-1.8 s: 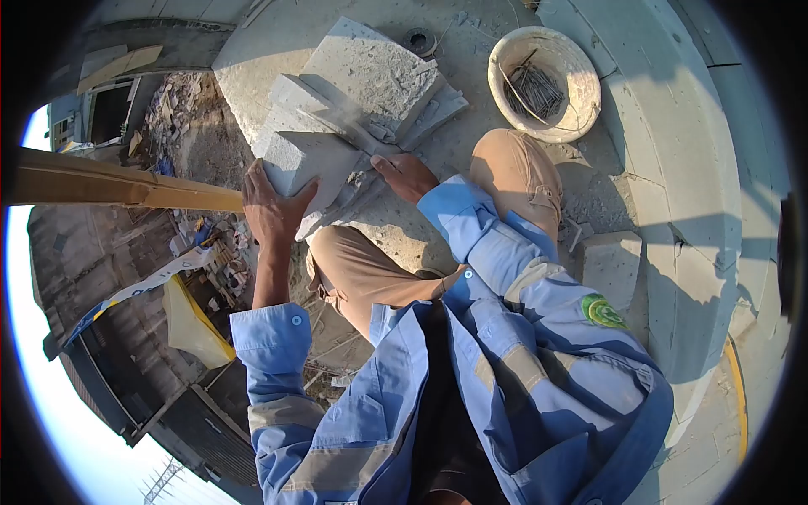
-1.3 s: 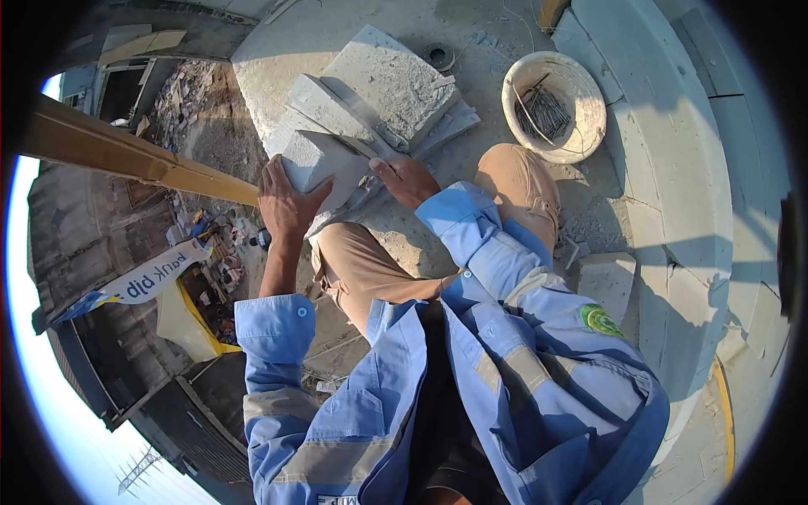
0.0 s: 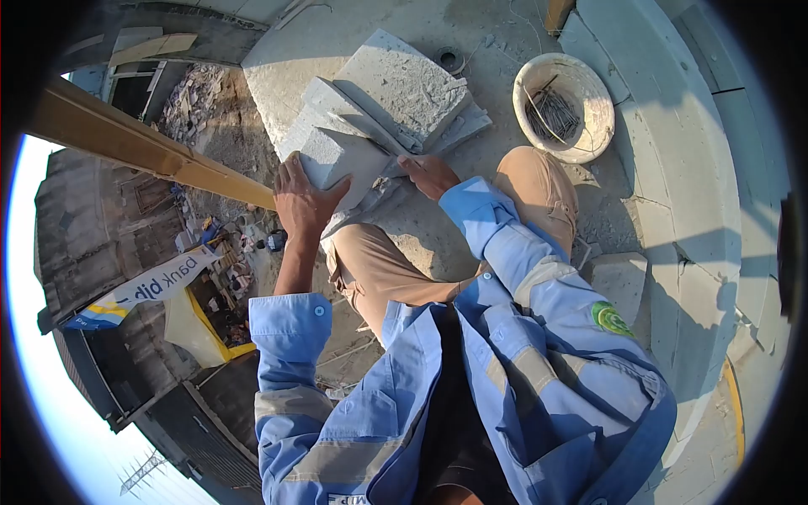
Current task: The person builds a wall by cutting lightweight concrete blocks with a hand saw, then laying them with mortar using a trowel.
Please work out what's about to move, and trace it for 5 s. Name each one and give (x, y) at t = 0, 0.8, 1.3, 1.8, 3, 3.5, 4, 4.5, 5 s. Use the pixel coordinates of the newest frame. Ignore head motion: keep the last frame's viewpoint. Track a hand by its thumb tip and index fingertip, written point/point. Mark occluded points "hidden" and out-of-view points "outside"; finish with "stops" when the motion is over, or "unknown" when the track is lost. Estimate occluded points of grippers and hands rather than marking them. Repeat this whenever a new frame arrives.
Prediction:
machete-like blade with orange handle: (381, 139) (333, 125) (349, 142) (328, 130) (364, 139) (341, 138) (328, 125) (327, 130) (347, 139)
right hand: (399, 157)/(410, 175) (374, 153)/(381, 188) (376, 154)/(395, 182) (360, 151)/(377, 179) (392, 158)/(404, 185) (374, 152)/(390, 181) (368, 148)/(383, 176) (361, 150)/(385, 173) (382, 156)/(399, 175)

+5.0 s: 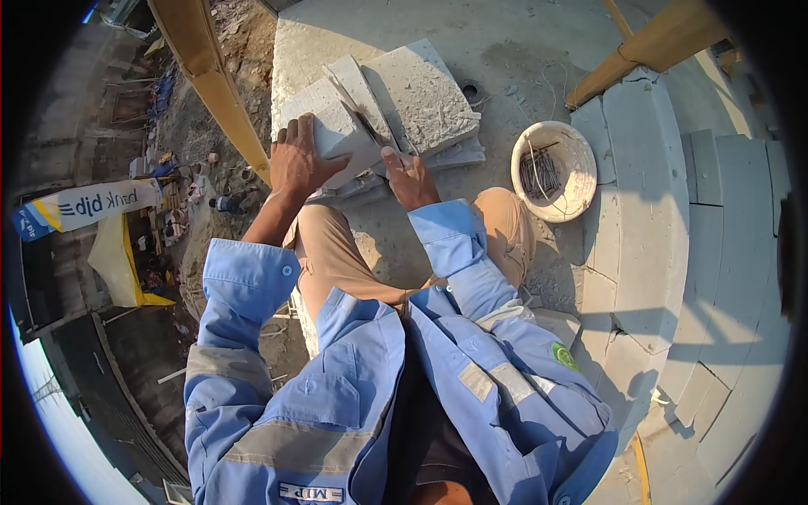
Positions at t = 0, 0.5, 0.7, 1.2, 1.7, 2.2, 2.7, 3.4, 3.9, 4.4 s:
machete-like blade with orange handle: (364, 121) (371, 111) (377, 106) (381, 120) (376, 128) (346, 125) (346, 152) (363, 109) (354, 114) (363, 141)
right hand: (390, 149)/(394, 173) (373, 144)/(383, 173) (381, 135)/(392, 164) (380, 147)/(391, 170) (393, 156)/(397, 180) (396, 160)/(394, 187) (405, 169)/(405, 196) (418, 120)/(431, 135) (417, 161)/(435, 141) (419, 223)/(432, 212)

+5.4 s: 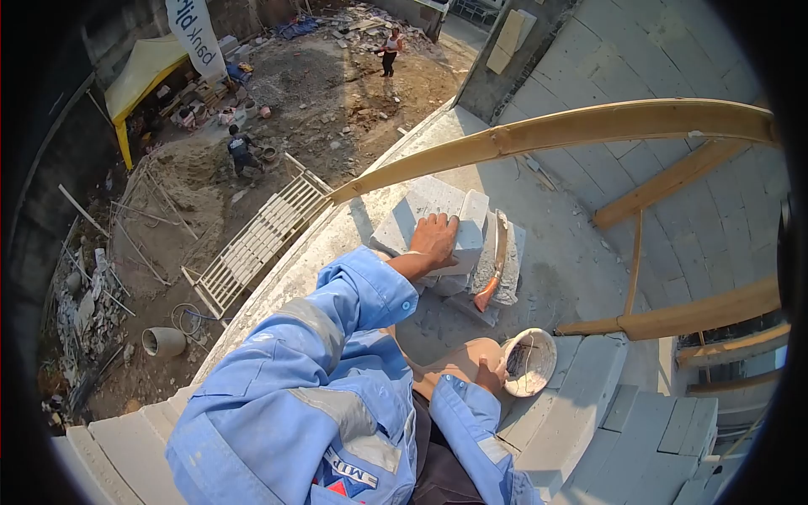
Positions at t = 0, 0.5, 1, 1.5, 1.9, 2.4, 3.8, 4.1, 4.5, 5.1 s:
small cut grey concrete block: (460, 247) (460, 252) (472, 262) (450, 291) (439, 338) (441, 330) (441, 315) (441, 320) (439, 340) (440, 341)
left hand: (453, 263)/(453, 226) (455, 272)/(454, 231) (461, 254)/(441, 226) (423, 274)/(419, 267) (420, 319)/(428, 324) (419, 309)/(428, 320) (408, 296)/(428, 307) (413, 300)/(430, 313) (426, 321)/(433, 331) (426, 316)/(429, 324)
right hand: (481, 359)/(503, 359) (482, 353)/(503, 353) (483, 356)/(502, 357) (486, 342)/(502, 342) (506, 283)/(518, 280) (497, 289)/(501, 284) (509, 327)/(478, 319) (510, 327)/(497, 331) unknown

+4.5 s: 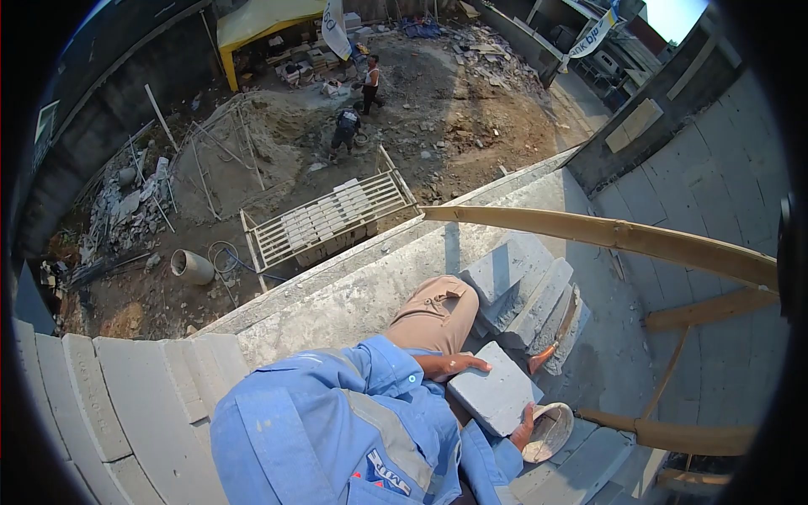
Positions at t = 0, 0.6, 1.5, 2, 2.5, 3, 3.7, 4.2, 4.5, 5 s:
small cut grey concrete block: (492, 388) (493, 389) (497, 388) (488, 400) (529, 448) outside outside hidden hidden outside
left hand: (491, 367)/(488, 377) (493, 363)/(486, 370) (493, 360)/(488, 367) (480, 372)/(477, 376) (526, 422)/(508, 429) (583, 479)/(545, 485) outside outside outside outside

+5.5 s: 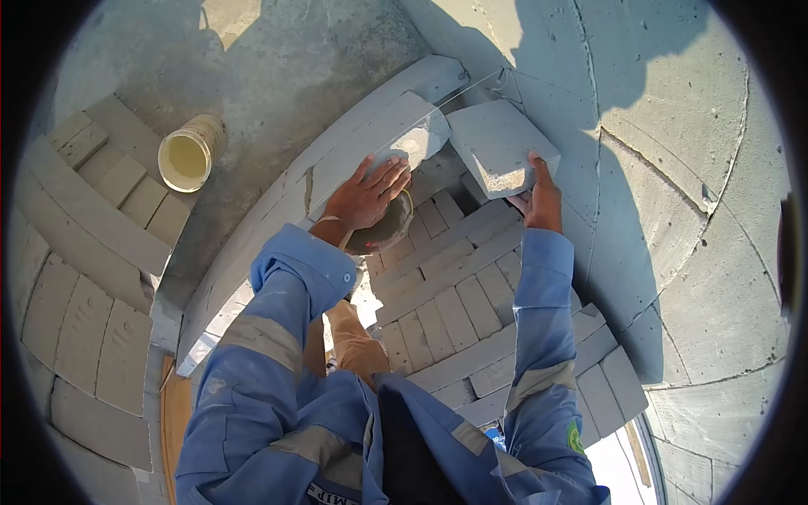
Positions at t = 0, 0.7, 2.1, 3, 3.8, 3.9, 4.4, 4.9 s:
small cut grey concrete block: (501, 148) (509, 136) (480, 105) (470, 97) (468, 97) (474, 102) (492, 169) (456, 217)
left hand: (388, 200)/(409, 175) (385, 203)/(409, 172) (386, 205)/(409, 174) (383, 207)/(409, 172) (384, 206)/(409, 173) (384, 206)/(409, 172) (386, 208)/(408, 172) (397, 238)/(405, 179)
right hand: (533, 153)/(528, 163) (536, 135)/(544, 156) (499, 94)/(509, 117) (480, 84)/(493, 109) (483, 82)/(496, 108) (491, 89)/(500, 112) (509, 170)/(520, 187) (471, 233)/(506, 222)

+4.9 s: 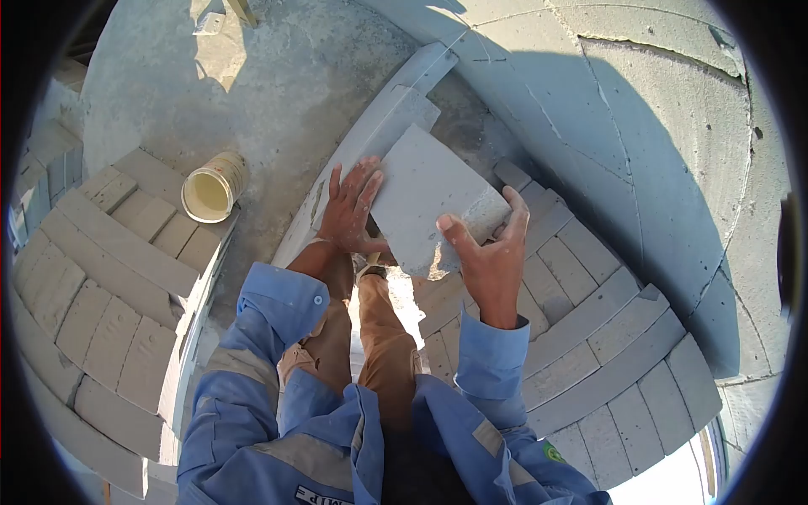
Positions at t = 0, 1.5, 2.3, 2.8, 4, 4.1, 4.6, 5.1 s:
small cut grey concrete block: (436, 202) (412, 209) (367, 186) (376, 329) (373, 259) (371, 257) (364, 288) (281, 292)
left hand: (398, 240)/(383, 174) (372, 201)/(362, 179) (371, 241)/(339, 197) (314, 342)/(338, 286) (323, 285)/(356, 264) (319, 282)/(353, 261) (321, 306)/(351, 282) (269, 322)/(267, 298)
right hand: (448, 216)/(507, 198) (446, 111)/(455, 104) (464, 240)/(460, 237) (434, 368)/(461, 316) (544, 236)/(551, 226) (512, 245)/(514, 226) (435, 235)/(425, 237) (412, 269)/(412, 266)

